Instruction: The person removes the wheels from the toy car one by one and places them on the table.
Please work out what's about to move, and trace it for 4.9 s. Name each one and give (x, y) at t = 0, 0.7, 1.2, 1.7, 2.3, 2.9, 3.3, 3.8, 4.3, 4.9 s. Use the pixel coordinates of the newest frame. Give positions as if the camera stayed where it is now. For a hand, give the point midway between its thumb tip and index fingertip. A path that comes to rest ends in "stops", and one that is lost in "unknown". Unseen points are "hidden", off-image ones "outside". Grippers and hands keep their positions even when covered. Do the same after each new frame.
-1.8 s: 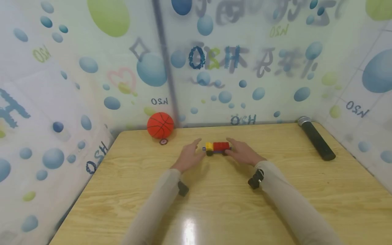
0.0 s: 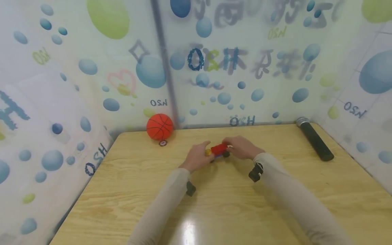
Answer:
small black toy wheel: (226, 154) (227, 153) (226, 149) (223, 143) (219, 138) (219, 138) (218, 138) (217, 139) (217, 140) (218, 136)
left hand: (209, 148) (214, 150) (214, 147) (212, 143) (210, 139) (211, 140) (211, 140) (211, 141) (211, 141) (208, 140)
right hand: (221, 148) (220, 148) (217, 144) (219, 136) (214, 137) (213, 138) (212, 138) (211, 140) (212, 141) (214, 134)

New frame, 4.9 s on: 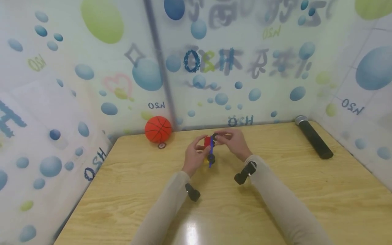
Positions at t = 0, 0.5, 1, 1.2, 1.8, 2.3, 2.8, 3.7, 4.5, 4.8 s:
small black toy wheel: (215, 137) (222, 141) (230, 145) (232, 145) stops
right hand: (212, 135) (220, 139) (229, 144) (230, 143) (232, 140) (227, 135) (214, 144) (203, 157) stops

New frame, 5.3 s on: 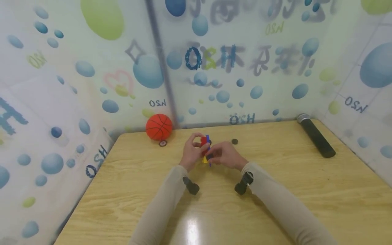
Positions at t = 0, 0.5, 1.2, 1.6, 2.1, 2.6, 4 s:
small black toy wheel: (209, 157) (209, 157) (227, 145) (239, 143) (243, 141) (241, 141) hidden
right hand: (203, 159) (204, 157) (223, 147) (235, 144) (239, 141) (237, 142) (219, 143)

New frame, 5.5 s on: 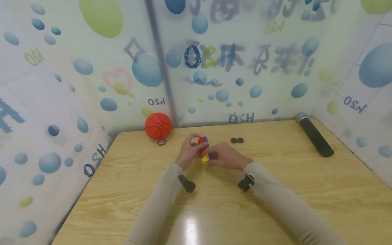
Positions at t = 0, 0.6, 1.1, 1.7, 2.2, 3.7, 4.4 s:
red, yellow and blue toy car: (205, 150) (209, 154) (216, 150) (213, 155) (209, 151) (206, 156) (204, 155)
small black toy wheel: hidden hidden (222, 155) (220, 147) (212, 140) (217, 144) (234, 142)
small black toy wheel: hidden hidden (207, 161) (216, 166) (213, 160) (207, 163) (206, 164)
left hand: (202, 140) (200, 143) (211, 150) (215, 147) (209, 141) (207, 146) (204, 144)
right hand: (200, 161) (209, 152) (219, 144) (218, 142) (209, 140) (210, 145) (229, 144)

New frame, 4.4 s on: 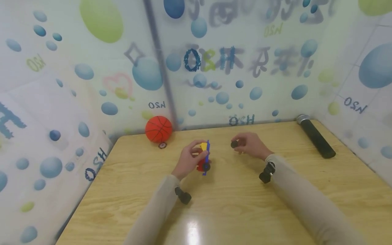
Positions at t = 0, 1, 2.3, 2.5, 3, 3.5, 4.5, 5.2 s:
small black toy wheel: (235, 144) (249, 141) stops
small black toy wheel: (207, 167) (206, 166) (207, 165) (208, 164) (209, 165) (210, 165) (213, 164) (214, 161)
right hand: (230, 146) (245, 142) (245, 142) (243, 140) (234, 141) (218, 154) (205, 169) (206, 165)

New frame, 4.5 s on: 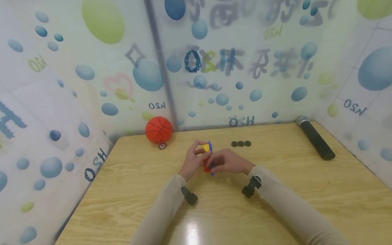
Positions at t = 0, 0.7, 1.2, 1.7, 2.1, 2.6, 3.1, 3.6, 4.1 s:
red, yellow and blue toy car: (208, 157) (204, 159) (202, 156) (200, 156) (202, 157) (203, 158) (205, 159) stops
small black toy wheel: (213, 165) (214, 162) (227, 155) (244, 153) (254, 150) (257, 144) (255, 143) (254, 143) hidden
left hand: (207, 148) (204, 150) (204, 146) (201, 150) (201, 154) (202, 157) (204, 159) stops
right hand: (205, 170) (206, 166) (220, 157) (239, 155) (249, 152) (253, 145) (251, 144) (250, 143) (243, 139)

